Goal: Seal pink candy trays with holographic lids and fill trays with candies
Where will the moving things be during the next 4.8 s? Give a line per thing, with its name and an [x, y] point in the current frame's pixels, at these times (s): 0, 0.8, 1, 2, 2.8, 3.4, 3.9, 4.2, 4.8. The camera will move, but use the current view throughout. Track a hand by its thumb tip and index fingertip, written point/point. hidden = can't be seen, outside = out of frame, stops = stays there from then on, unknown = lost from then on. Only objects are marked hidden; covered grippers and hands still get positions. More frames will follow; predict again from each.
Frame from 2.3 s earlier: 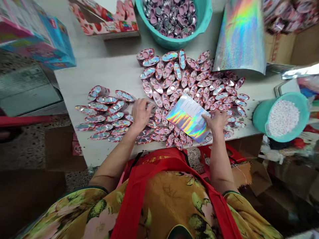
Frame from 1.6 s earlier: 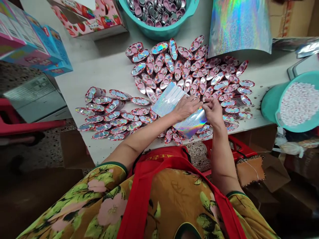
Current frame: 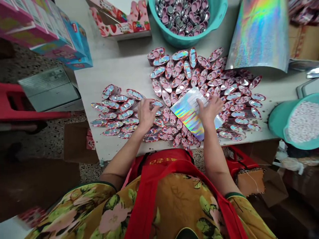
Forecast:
holographic sticker sheet: [194, 113] [189, 121] [190, 118] [196, 123] [194, 121] [192, 121] [191, 122] [189, 115] [184, 117]
pink oval candy tray: hidden hidden hidden hidden [162, 91] [144, 79] [144, 85] stops
left hand: [158, 106]/[155, 104] [184, 102]/[187, 99] [184, 104]/[184, 103] [164, 98]/[170, 97] [165, 96]/[166, 90] [149, 87]/[147, 77] unknown
right hand: [196, 101]/[202, 99] [193, 98]/[193, 101] [192, 97]/[192, 100] [212, 121]/[213, 120] [201, 101]/[202, 97] [188, 101]/[189, 93] [214, 122]/[219, 124] [213, 112]/[217, 114] [209, 109]/[212, 111]

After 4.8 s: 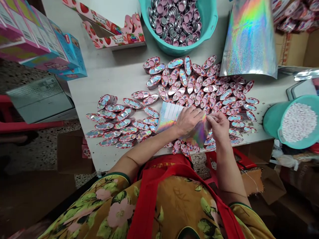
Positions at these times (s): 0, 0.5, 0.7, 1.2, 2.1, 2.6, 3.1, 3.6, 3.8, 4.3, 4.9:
holographic sticker sheet: [182, 123] [180, 122] [180, 123] [186, 119] [188, 116] [187, 118] [185, 119] [195, 114] [197, 112] stops
holographic lid sticker: hidden hidden hidden [197, 123] [140, 93] stops
holographic lid sticker: hidden hidden hidden hidden hidden hidden hidden [196, 114] [181, 111] [151, 99] [151, 100]
left hand: [202, 120]/[205, 113] [201, 120]/[202, 111] [200, 119]/[200, 112] [196, 121]/[195, 122] [132, 94]/[134, 96] [136, 95]/[130, 93] [211, 114]/[213, 112] [192, 114]/[190, 116] [177, 110]/[174, 111] [146, 101]/[145, 104] [142, 102]/[141, 103]
right hand: [206, 115]/[210, 116] [206, 115]/[209, 116] [207, 115]/[206, 115] [214, 112]/[214, 111] [149, 92]/[150, 94] [195, 104]/[204, 98] [214, 113]/[216, 112] [215, 108]/[220, 105] [187, 109]/[188, 107] [155, 96]/[157, 98] [161, 92]/[161, 91]

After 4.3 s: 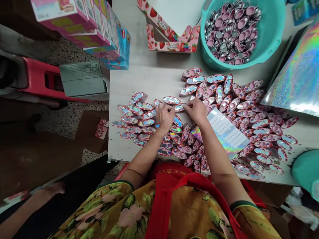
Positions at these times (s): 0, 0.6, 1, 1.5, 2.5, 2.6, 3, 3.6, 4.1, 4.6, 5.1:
holographic sticker sheet: [221, 134] [221, 134] [222, 137] [216, 134] [241, 138] [241, 138] [241, 138] [241, 140] [256, 150] outside outside
left hand: [173, 107]/[172, 111] [169, 108]/[168, 109] [212, 124]/[212, 123] [244, 142]/[245, 141] [189, 103]/[189, 103] [190, 98]/[190, 98] [190, 97]/[190, 95] [216, 108]/[212, 106] [242, 121]/[238, 122] [287, 184]/[261, 161] [295, 218]/[277, 197]
right hand: [184, 105]/[185, 108] [191, 104]/[191, 102] [240, 145]/[247, 143] [248, 142]/[247, 143] [194, 115]/[193, 117] [195, 112]/[193, 114] [191, 109]/[195, 110] [238, 140]/[245, 139] [258, 149]/[269, 150] outside/[311, 220] outside

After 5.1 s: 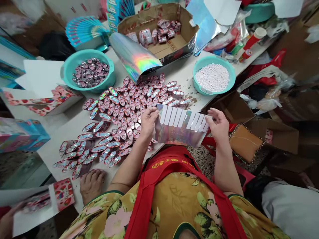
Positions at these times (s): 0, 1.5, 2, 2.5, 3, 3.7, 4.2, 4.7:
holographic sticker sheet: [181, 125] [184, 99] [184, 93] [178, 94] [177, 97] [177, 94] [178, 98] [180, 98]
left hand: [160, 110]/[156, 110] [185, 91]/[180, 95] [184, 89]/[183, 86] [182, 84]/[181, 86] [177, 96]/[175, 90] [179, 84]/[178, 85] [182, 84]/[180, 90] [184, 79]/[181, 87]
right hand: [204, 116]/[207, 109] [189, 92]/[189, 98] [186, 90]/[185, 94] [181, 89]/[182, 95] [178, 91]/[178, 95] [180, 87]/[179, 91] [181, 88]/[183, 92] [185, 88]/[184, 90]

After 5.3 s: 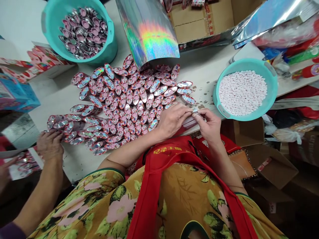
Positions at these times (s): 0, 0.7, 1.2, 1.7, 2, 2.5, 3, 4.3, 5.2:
holographic sticker sheet: [188, 123] [190, 123] [190, 115] [193, 84] [191, 92] [190, 89] [190, 89] [190, 89] [195, 90]
holographic lid sticker: hidden hidden hidden [160, 96] [162, 95] [166, 98] [172, 109] [170, 99] [172, 100]
left hand: [193, 113]/[193, 114] [192, 110]/[193, 111] [181, 108]/[181, 109] [160, 91]/[155, 89] [162, 90]/[159, 90] [171, 102]/[170, 95] [171, 112]/[170, 113] [166, 101]/[162, 104] [181, 77]/[180, 74]
right hand: [193, 114]/[193, 116] [194, 113]/[192, 114] [191, 104]/[190, 104] [196, 60]/[196, 59] [191, 67]/[190, 65] [165, 102]/[168, 102] [176, 106]/[178, 107] [176, 97]/[180, 95] [203, 102]/[206, 100]

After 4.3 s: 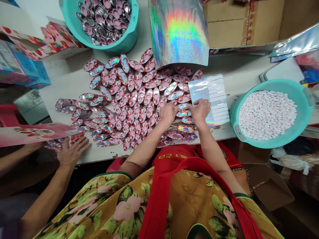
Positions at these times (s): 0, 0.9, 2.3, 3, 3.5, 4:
holographic sticker sheet: [209, 100] [213, 103] [243, 204] [236, 233] [236, 220] [230, 215]
left hand: [178, 108]/[173, 109] [200, 85]/[200, 81] [211, 170]/[203, 157] [243, 218]/[247, 214] [240, 214]/[238, 212] [243, 209]/[238, 202]
right hand: [189, 104]/[194, 104] [219, 119]/[222, 116] [281, 230]/[272, 210] outside/[265, 230] [273, 235]/[283, 229] [251, 212]/[244, 206]

